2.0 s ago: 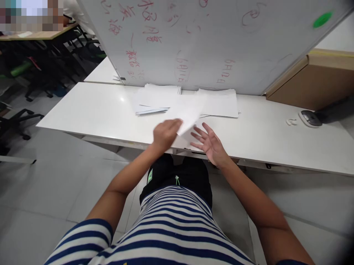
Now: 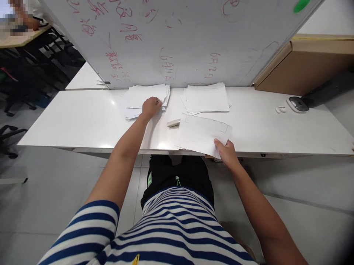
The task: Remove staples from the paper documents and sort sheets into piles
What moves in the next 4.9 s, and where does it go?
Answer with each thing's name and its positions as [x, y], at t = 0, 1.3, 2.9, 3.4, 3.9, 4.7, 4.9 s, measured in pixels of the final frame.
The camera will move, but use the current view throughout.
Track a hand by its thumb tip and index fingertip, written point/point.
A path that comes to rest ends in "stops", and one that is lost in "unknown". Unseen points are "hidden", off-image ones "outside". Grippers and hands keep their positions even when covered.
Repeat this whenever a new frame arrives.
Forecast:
beige stapler: [174, 123] [174, 123] [174, 123] [183, 122] hidden hidden hidden
set of white paper sheets: [204, 135] [183, 154] [193, 137] [211, 145] [205, 144] stops
left hand: [160, 103]/[161, 104] [179, 171]/[179, 160] [177, 137]/[178, 135] [182, 119]/[184, 118] [193, 110]/[188, 107] [196, 117]/[189, 108] [197, 119]/[189, 108]
right hand: [215, 139]/[214, 137] [193, 160]/[191, 157] [202, 143]/[201, 143] [220, 155]/[220, 151] [213, 153]/[214, 150] [215, 150]/[215, 149] [215, 150]/[215, 149]

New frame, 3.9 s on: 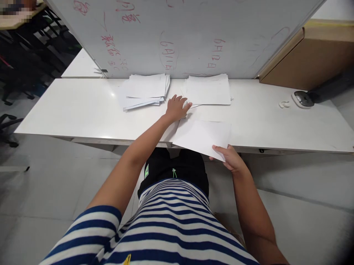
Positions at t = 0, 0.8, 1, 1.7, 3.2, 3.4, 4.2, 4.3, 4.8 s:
set of white paper sheets: [202, 137] [204, 135] [203, 135] [222, 128] [211, 83] [204, 90] [207, 90] stops
left hand: [193, 102]/[188, 100] [195, 110]/[188, 101] [196, 112]/[188, 100] [173, 113]/[172, 109] [168, 122]/[170, 114] stops
right hand: [210, 146]/[211, 144] [212, 143]/[212, 143] [212, 143]/[213, 143] [229, 140]/[232, 137] [228, 90]/[225, 87] [219, 95]/[219, 94] [218, 97]/[228, 86] [217, 96]/[231, 82] [202, 113]/[202, 104]

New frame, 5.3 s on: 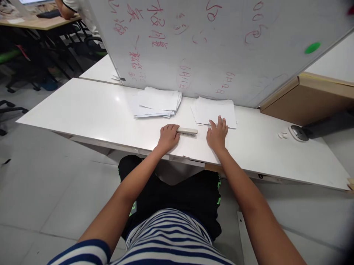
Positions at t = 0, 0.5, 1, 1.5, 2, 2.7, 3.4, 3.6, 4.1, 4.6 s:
set of white paper sheets with a creased corner: hidden [161, 98] [165, 98] [164, 102] [166, 103] [181, 111] [202, 157] [202, 157] [197, 157] [190, 156]
left hand: [178, 134]/[180, 128] [173, 113]/[169, 103] [170, 105]/[166, 105] [173, 109]/[166, 109] [173, 109]/[166, 112] [183, 129]/[184, 127] [172, 112]/[169, 104] [174, 114]/[172, 108] [166, 107]/[166, 111] [196, 173]/[201, 167]
right hand: [210, 129]/[209, 122] [210, 128]/[209, 121] [210, 128]/[210, 120] [210, 129]/[211, 120] [210, 128]/[210, 123] [211, 129]/[209, 123] [209, 166]/[212, 163] [210, 166]/[211, 163] [210, 161]/[205, 162] [210, 160]/[200, 158]

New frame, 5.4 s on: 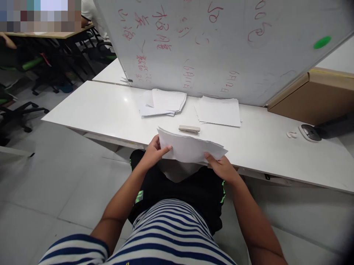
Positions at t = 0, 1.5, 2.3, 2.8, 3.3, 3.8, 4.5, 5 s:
beige stapler: [189, 129] hidden [197, 130] [197, 132] stops
set of white paper sheets with a creased corner: [191, 147] [194, 137] [223, 155] [219, 155] [216, 152] stops
left hand: [171, 146]/[166, 135] [179, 137]/[175, 140] [201, 120]/[198, 116] [202, 121]/[199, 116] [201, 121]/[199, 117] [201, 122]/[200, 119] [201, 123]/[201, 121] [200, 124]/[201, 122]
right hand: [205, 153]/[201, 148] [202, 148]/[200, 144] [231, 165]/[233, 171] [227, 164]/[229, 168] [223, 162]/[225, 165] [223, 161]/[223, 162] stops

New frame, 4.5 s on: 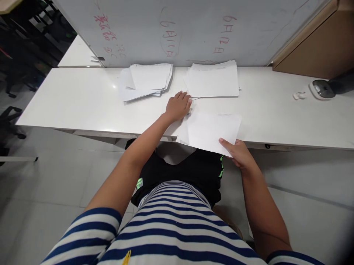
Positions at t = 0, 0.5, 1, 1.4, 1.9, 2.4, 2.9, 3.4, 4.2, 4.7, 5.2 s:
beige stapler: [189, 111] [189, 112] [186, 112] [187, 112] [187, 112] [187, 112] [186, 112] [185, 112] [180, 108] stops
set of white paper sheets with a creased corner: [210, 132] [210, 132] [228, 131] [226, 131] [223, 132] [223, 129] [228, 69] [213, 80] stops
left hand: [191, 100]/[191, 97] [190, 101]/[192, 99] [189, 99]/[190, 103] [189, 99]/[190, 103] [189, 99]/[189, 103] [189, 99]/[189, 103] [189, 100]/[189, 101] [189, 100]/[189, 101] [170, 85]/[166, 80] [164, 89]/[160, 87] [154, 80]/[157, 84]
right hand: [219, 139]/[219, 138] [219, 139]/[219, 139] [240, 144]/[240, 141] [237, 143]/[237, 139] [234, 142]/[233, 140] [234, 139]/[234, 137] [236, 81]/[237, 81] [227, 84]/[245, 67] [229, 103]/[236, 94] stops

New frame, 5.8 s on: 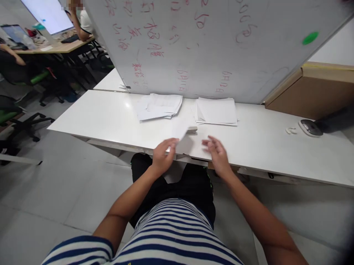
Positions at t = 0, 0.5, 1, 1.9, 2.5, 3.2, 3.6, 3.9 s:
set of paper sheets with a printed table: [180, 134] [182, 150] [202, 150] [187, 147] [180, 150] [185, 148] stops
left hand: [174, 144]/[178, 143] [190, 173]/[190, 171] [177, 126]/[179, 124] [184, 150]/[186, 150] [187, 172]/[190, 170] [187, 174]/[189, 172] [184, 178]/[188, 175] [182, 178]/[185, 175]
right hand: [210, 140]/[208, 135] [192, 161]/[188, 161] [209, 164]/[206, 163] [199, 165]/[196, 164] [192, 163]/[188, 162] [190, 168]/[190, 167] [192, 169]/[190, 160] [191, 169]/[188, 159]

